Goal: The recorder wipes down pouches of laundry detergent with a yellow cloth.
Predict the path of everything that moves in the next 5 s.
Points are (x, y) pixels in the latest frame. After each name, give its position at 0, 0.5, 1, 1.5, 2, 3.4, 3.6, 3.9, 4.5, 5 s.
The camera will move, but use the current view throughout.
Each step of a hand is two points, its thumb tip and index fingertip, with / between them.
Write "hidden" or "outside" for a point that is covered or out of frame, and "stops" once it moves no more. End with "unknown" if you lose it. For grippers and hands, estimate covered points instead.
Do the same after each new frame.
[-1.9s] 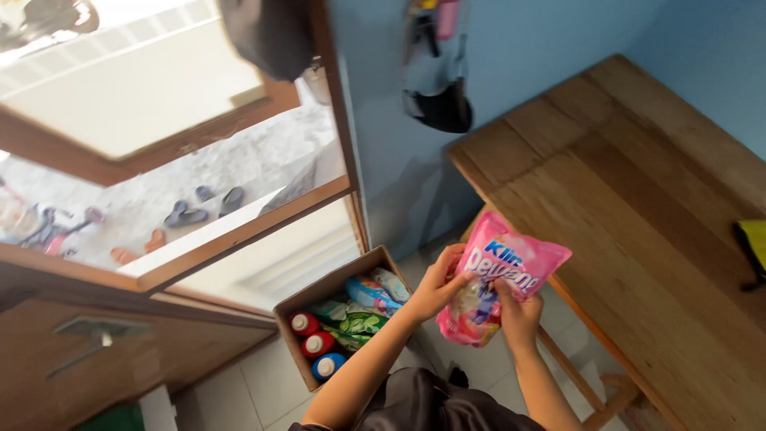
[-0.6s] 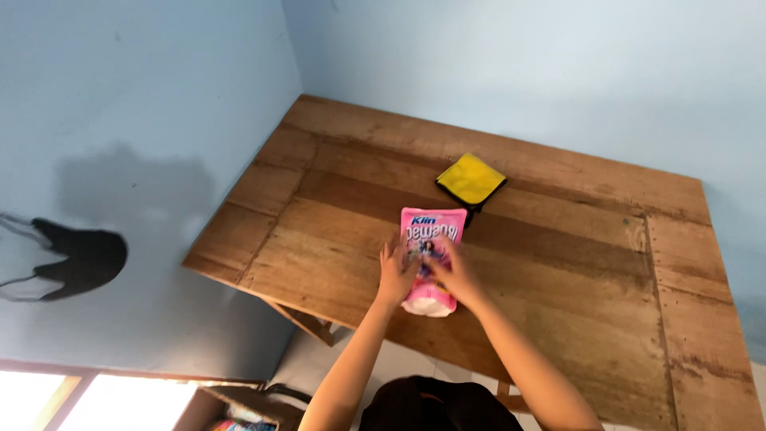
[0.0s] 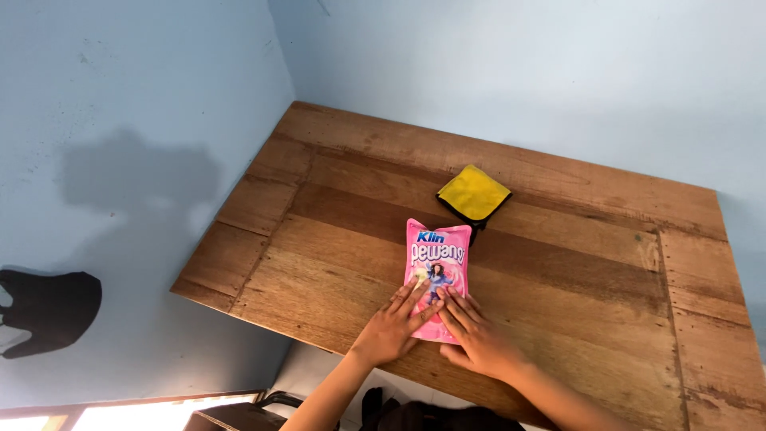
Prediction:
yellow cloth with black trim: (473, 194) (466, 192) (488, 199) (451, 253) (445, 302) (457, 261) (464, 237) (463, 244) (447, 312) (442, 247)
left hand: (420, 339)/(442, 300) (440, 314)/(426, 264) (441, 315)/(430, 262) (445, 305)/(421, 250) (440, 324)/(423, 251) (429, 301)/(421, 250) (428, 299)/(420, 250) (428, 296)/(421, 250) (423, 293)/(417, 248) (426, 290)/(410, 247)
right hand: (440, 347)/(440, 300) (442, 210)/(457, 180) (482, 207)/(486, 198) (436, 274)/(435, 242) (439, 329)/(433, 299) (440, 279)/(439, 243) (441, 242)/(442, 218) (442, 249)/(448, 226) (432, 342)/(421, 315) (426, 273)/(418, 260)

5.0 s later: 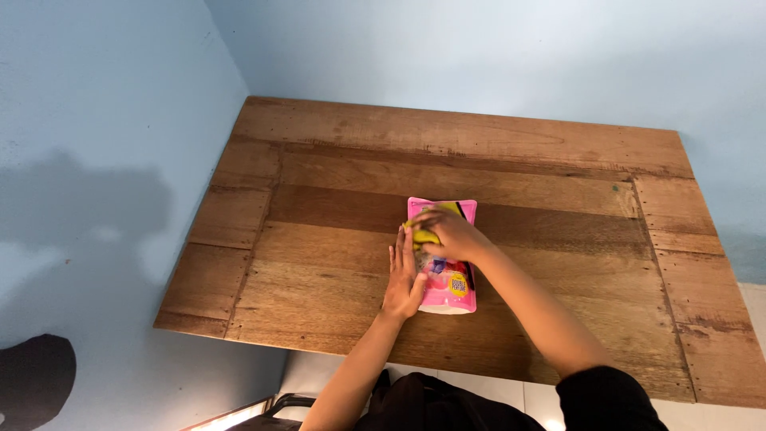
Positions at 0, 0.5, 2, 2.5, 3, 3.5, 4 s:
yellow cloth with black trim: (436, 224) (436, 218) (456, 211) (459, 278) (444, 244) (458, 210) (454, 288)
right hand: (424, 252)/(414, 241) (420, 232)/(413, 218) (437, 212)/(440, 195) (443, 298)/(442, 265) (428, 262)/(421, 237) (439, 221)/(439, 200) (438, 312)/(425, 291)

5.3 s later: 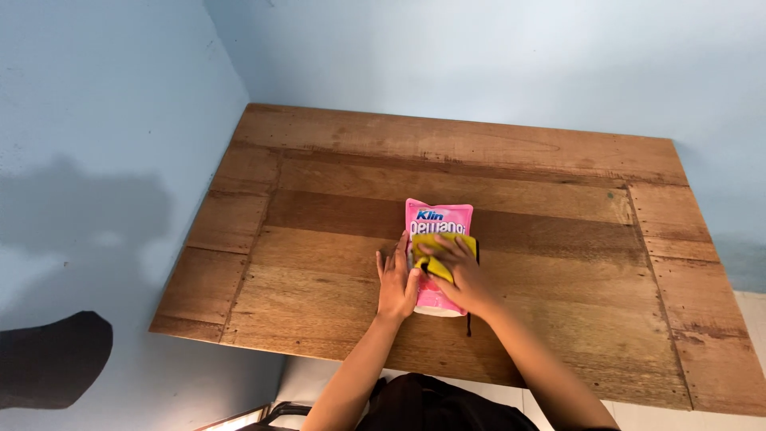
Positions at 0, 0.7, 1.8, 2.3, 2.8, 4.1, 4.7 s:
pink detergent pouch: (438, 256) (438, 256) (440, 256) (442, 255) (437, 257) (434, 252) (399, 232)
yellow cloth with black trim: (443, 255) (433, 251) (449, 264) (443, 284) (439, 224) (497, 219) (497, 220)
left hand: (419, 266)/(403, 234) (417, 266)/(402, 234) (418, 265)/(401, 235) (410, 265)/(400, 234) (412, 266)/(401, 236) (425, 259)/(413, 264) (419, 252)/(423, 249)
right hand: (430, 275)/(420, 255) (423, 275)/(421, 271) (436, 281)/(429, 262) (435, 311)/(421, 300) (425, 237)/(417, 218) (474, 226)/(481, 202) (476, 229)/(481, 205)

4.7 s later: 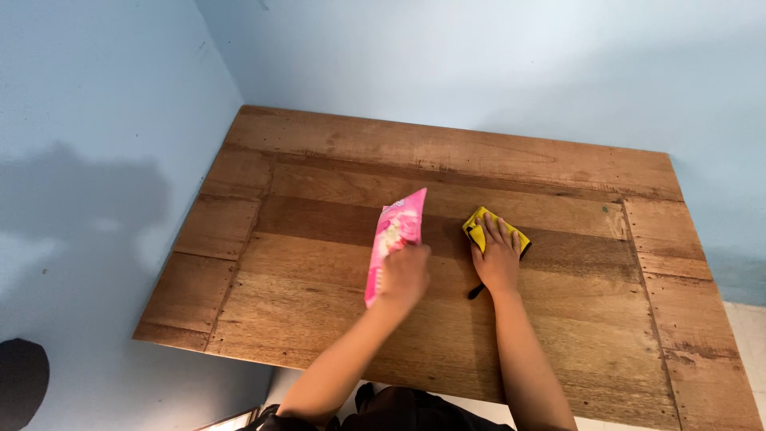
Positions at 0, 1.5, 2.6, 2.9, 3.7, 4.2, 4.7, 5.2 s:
pink detergent pouch: (395, 245) (418, 268) (424, 269) (425, 269) (423, 264) (424, 271) stops
yellow cloth with black trim: (494, 235) (444, 225) (414, 251) (415, 249) (414, 297) (423, 236) (427, 223) (416, 293)
left hand: (415, 266)/(419, 263) (392, 253)/(387, 253) (390, 253)/(390, 251) (389, 250)/(389, 250) stops
right hand: (473, 243)/(479, 218) (430, 230)/(433, 208) (404, 266)/(403, 256) (407, 266)/(403, 255) (413, 327)/(398, 314) (415, 248)/(411, 239) (411, 233)/(411, 213) (406, 317)/(396, 289)

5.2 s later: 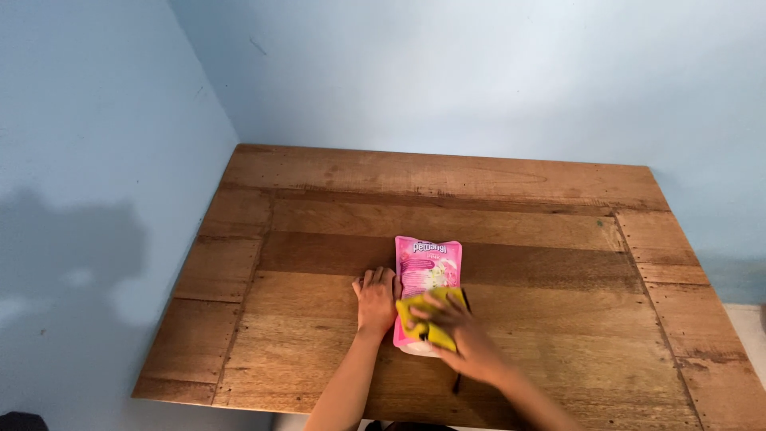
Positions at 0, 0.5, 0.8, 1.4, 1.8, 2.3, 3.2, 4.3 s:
pink detergent pouch: (429, 291) (429, 294) (430, 296) (430, 292) (425, 291) (406, 275) (379, 248) (371, 195)
yellow cloth with black trim: (431, 316) (423, 291) (425, 252) (463, 243) (471, 246) (470, 247) (451, 254) (441, 232)
left hand: (396, 278)/(392, 278) (399, 285)/(395, 277) (399, 278)/(395, 278) (399, 274)/(395, 275) (402, 267)/(392, 272) (396, 250)/(395, 251) (410, 275)/(400, 271) (396, 227)/(338, 198)
right hand: (423, 342)/(410, 314) (416, 304)/(404, 283) (419, 262)/(415, 241) (447, 252)/(454, 228) (453, 255)/(462, 232) (457, 260)/(461, 234) (435, 274)/(431, 243) (425, 248)/(424, 223)

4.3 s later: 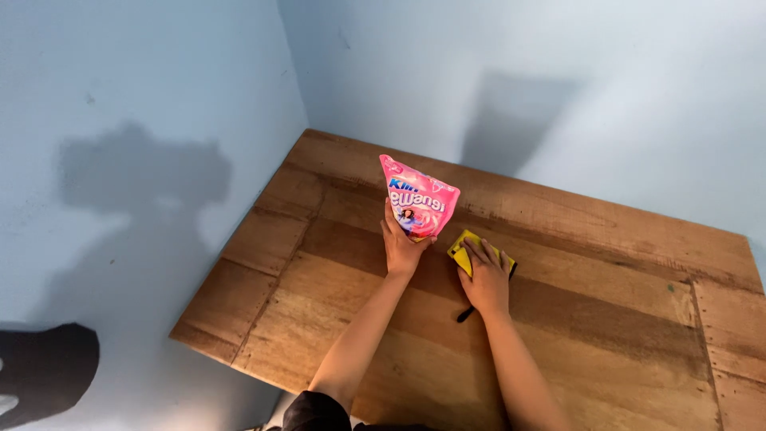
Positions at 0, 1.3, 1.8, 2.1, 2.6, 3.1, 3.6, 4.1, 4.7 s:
pink detergent pouch: (418, 204) (415, 127) (415, 123) (414, 115) stops
yellow cloth with black trim: (480, 256) (479, 252) (478, 252) (480, 249) (478, 245) (377, 306) outside outside outside
left hand: (435, 240)/(385, 200) (432, 162)/(388, 131) (435, 162)/(388, 131) (431, 183)/(383, 152) (415, 241)/(374, 212) (329, 364)/(289, 342) outside outside outside
right hand: (459, 269)/(464, 244) (460, 269)/(464, 240) (458, 270)/(463, 238) (457, 263)/(466, 237) (466, 256)/(467, 232) (379, 312)/(372, 299) outside outside outside

